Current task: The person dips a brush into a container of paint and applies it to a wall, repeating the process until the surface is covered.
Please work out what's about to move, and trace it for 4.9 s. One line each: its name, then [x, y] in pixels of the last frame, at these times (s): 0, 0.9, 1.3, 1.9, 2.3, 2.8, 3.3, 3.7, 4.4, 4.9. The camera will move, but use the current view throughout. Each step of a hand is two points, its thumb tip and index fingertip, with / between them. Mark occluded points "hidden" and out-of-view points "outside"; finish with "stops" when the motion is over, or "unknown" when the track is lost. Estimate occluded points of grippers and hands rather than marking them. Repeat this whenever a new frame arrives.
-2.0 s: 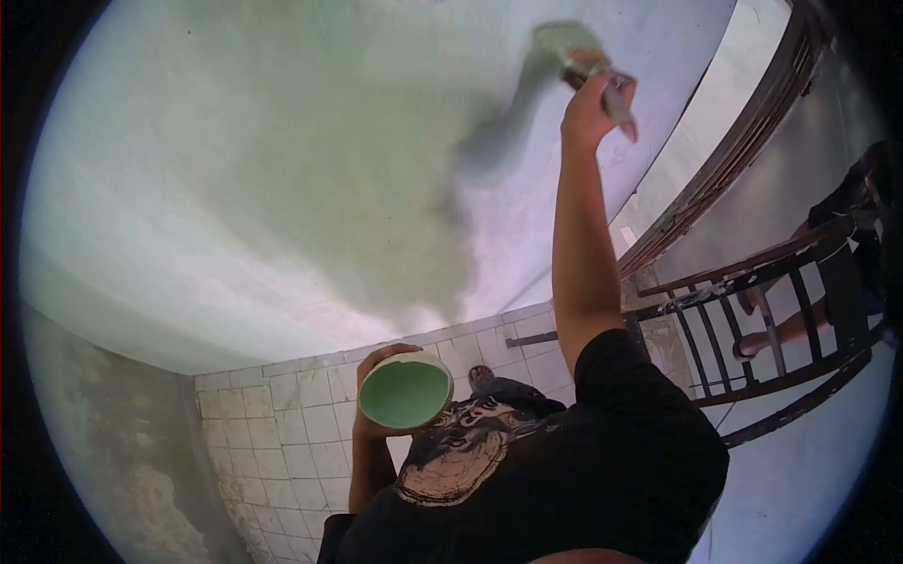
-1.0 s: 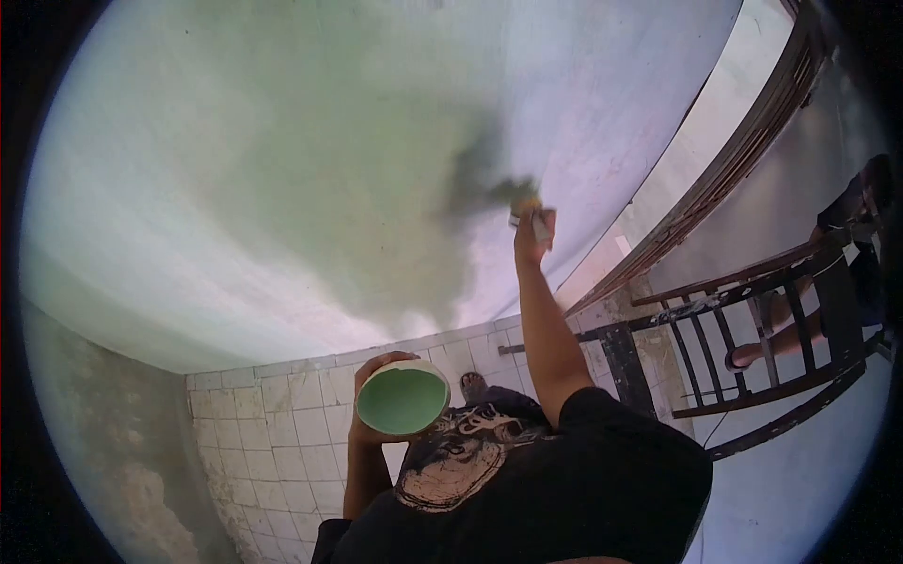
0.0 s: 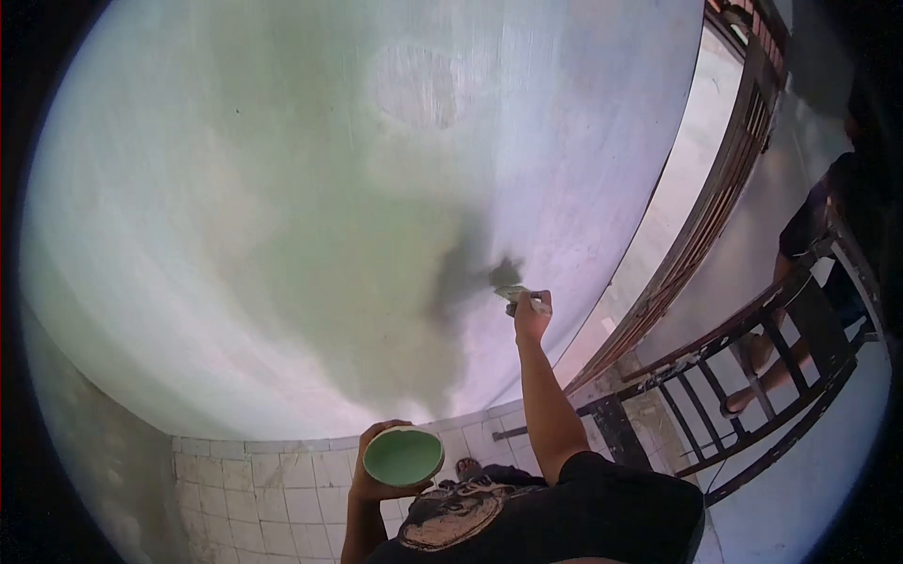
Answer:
cut plastic container of green paint: [404, 457] [407, 452] [410, 440] [411, 428] [405, 417] [412, 396] [404, 369] [414, 369] [404, 416] [395, 417]
wide paintbrush: [521, 298] [527, 265] outside [533, 208] outside [567, 111] outside [550, 101] [549, 24] outside
left hand: [433, 488]/[389, 424] [432, 485]/[394, 426] [435, 468]/[395, 411] [437, 458]/[397, 397] [432, 446]/[388, 389] [434, 432]/[399, 367] [437, 400]/[390, 342] [438, 404]/[408, 345] [426, 447]/[388, 388] [418, 450]/[377, 390]
right hand: [524, 285]/[527, 287] [529, 251]/[535, 257] outside [532, 192]/[535, 200] outside [555, 97]/[574, 100] outside [552, 87]/[563, 98] [544, 17]/[552, 29] outside

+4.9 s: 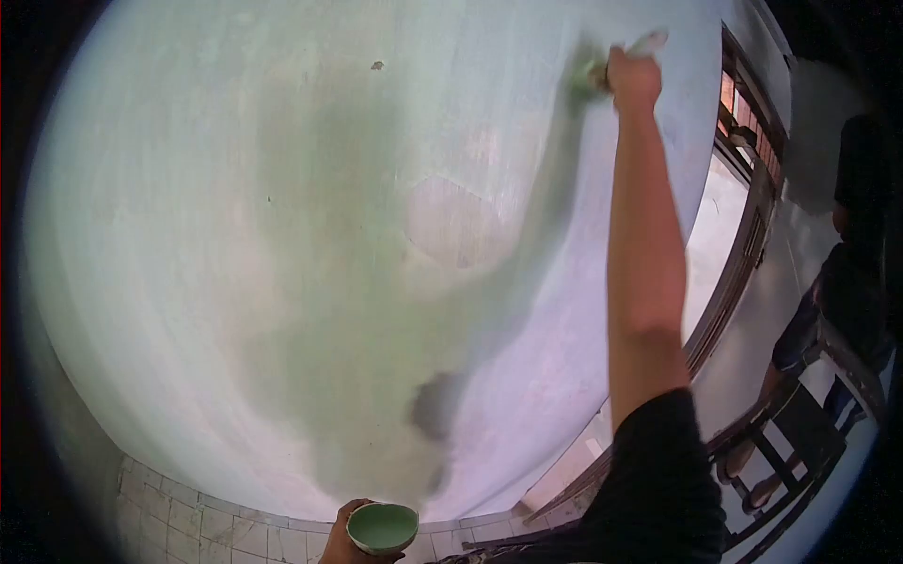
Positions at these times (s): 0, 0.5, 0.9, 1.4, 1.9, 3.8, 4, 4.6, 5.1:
cut plastic container of green paint: [382, 527] [394, 498] [397, 503] [412, 486] [434, 484] hidden [420, 504] [409, 506] outside
wide paintbrush: [612, 65] [592, 179] [616, 194] [595, 90] [594, 117] hidden hidden [524, 467] [550, 379]
left hand: [402, 559]/[366, 501] [416, 528]/[382, 471] [413, 533]/[382, 474] [433, 513]/[401, 461] [456, 510]/[419, 462] unknown
right hand: [610, 49]/[622, 69] [595, 173]/[602, 184] [614, 212]/[636, 193] [610, 101]/[599, 79] [601, 130]/[599, 112] unknown

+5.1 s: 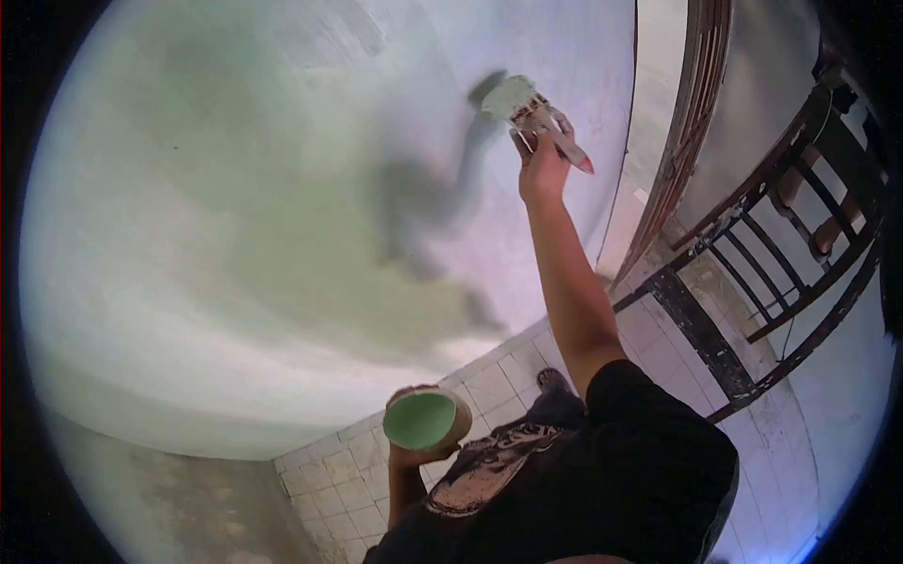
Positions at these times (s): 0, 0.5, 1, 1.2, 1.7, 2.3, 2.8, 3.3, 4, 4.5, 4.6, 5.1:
cut plastic container of green paint: [426, 422] [396, 488] [507, 500] [570, 516] [687, 526] [722, 525] [742, 511] [754, 497] [707, 505] [547, 535] [517, 528] [491, 512]
wide paintbrush: [536, 118] [550, 327] [583, 395] [600, 405] [684, 433] [695, 418] [708, 426] [714, 416] [708, 420] [599, 427] [579, 432] [556, 455]
left hand: [458, 445]/[414, 389] [448, 508]/[404, 457] [524, 526]/[500, 477] [577, 544]/[558, 490] [690, 552]/[676, 506] [726, 543]/[712, 511] [742, 531]/[737, 494] [755, 522]/[749, 476] [708, 530]/[705, 484] [568, 556]/[534, 514] [538, 549]/[500, 509] [512, 532]/[460, 496]
right hand: [544, 127]/[554, 114] [543, 319]/[540, 321] [586, 391]/[582, 392] [607, 401]/[600, 401] [680, 432]/[671, 432] [678, 425]/[668, 425] [694, 429]/[685, 427] [723, 412]/[715, 410] [714, 416]/[707, 412] [613, 423]/[604, 420] [590, 427]/[581, 425] [580, 463]/[569, 437]

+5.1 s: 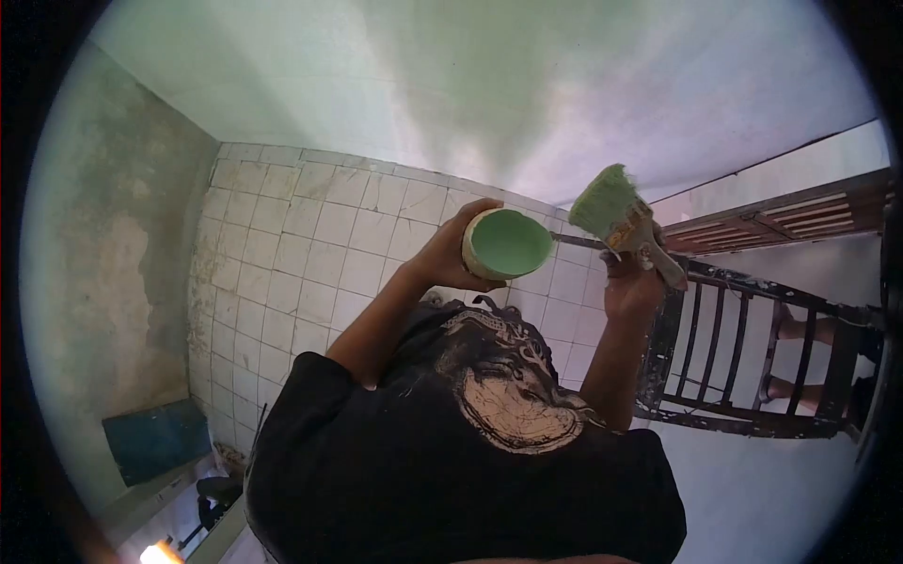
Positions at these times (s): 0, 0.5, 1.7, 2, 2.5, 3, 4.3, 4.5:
cut plastic container of green paint: [506, 245] [500, 261] [491, 279] [496, 278] [500, 276] [507, 275] [523, 255] [523, 255]
wide paintbrush: [631, 228] [567, 260] [522, 269] [528, 267] [550, 272] [575, 271] [604, 269] [586, 278]
left hand: [498, 288]/[497, 202] [489, 300]/[496, 218] [486, 317]/[492, 241] [493, 316]/[496, 240] [493, 317]/[498, 238] [498, 318]/[502, 232] [512, 299]/[519, 212] [511, 299]/[521, 213]
right hand: [650, 248]/[650, 223] [579, 272]/[581, 253] [526, 286]/[508, 267] [532, 281]/[514, 265] [547, 285]/[537, 268] [578, 280]/[574, 261] [612, 284]/[625, 266] [590, 290]/[595, 270]

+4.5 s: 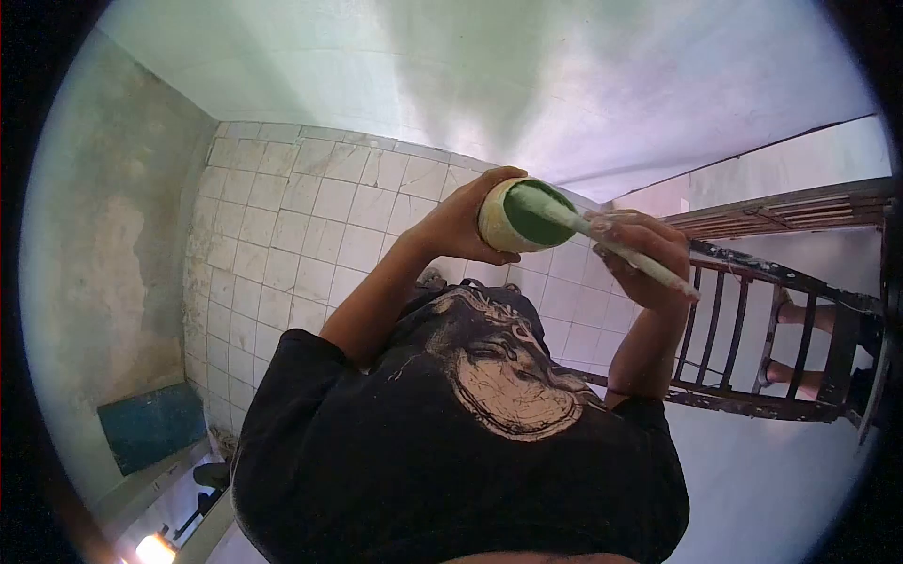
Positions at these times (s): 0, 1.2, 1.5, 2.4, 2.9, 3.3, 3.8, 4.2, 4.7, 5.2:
cut plastic container of green paint: [525, 216] [541, 200] [554, 201] [627, 184] [730, 120] [732, 79] outside outside outside outside
wide paintbrush: [593, 234] [629, 224] [635, 215] [691, 197] [764, 133] hidden hidden hidden hidden hidden
left hand: [512, 262]/[522, 172] [529, 245]/[537, 156] [544, 246]/[550, 161] [619, 222]/[636, 155] [733, 156]/[730, 105] [737, 114]/[729, 62] [727, 26]/outside [725, 10]/outside [716, 25]/outside [712, 30]/outside
right hand: [597, 248]/[602, 225] [631, 239]/[645, 221] [649, 259]/[660, 237] [701, 217]/[704, 207] [764, 142]/[768, 144] unknown

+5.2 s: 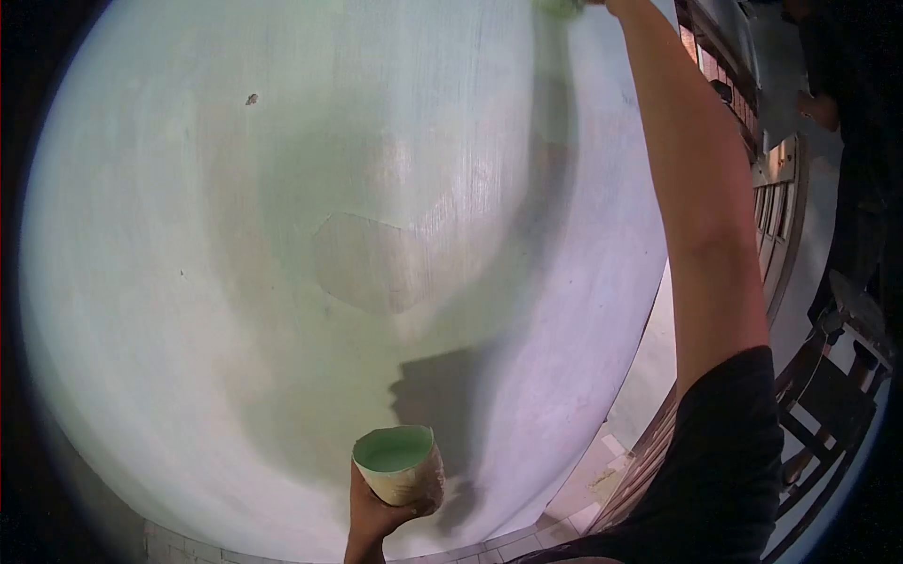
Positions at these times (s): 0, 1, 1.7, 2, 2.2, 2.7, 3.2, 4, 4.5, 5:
cut plastic container of green paint: [399, 464] hidden [412, 487] [416, 485] [413, 483] [413, 490] [409, 489] [434, 515] [462, 523] [454, 522]
wide paintbrush: [567, 4] hidden [556, 247] [545, 288] [537, 315] [541, 257] [570, 320] [539, 394] [576, 286] [531, 362]

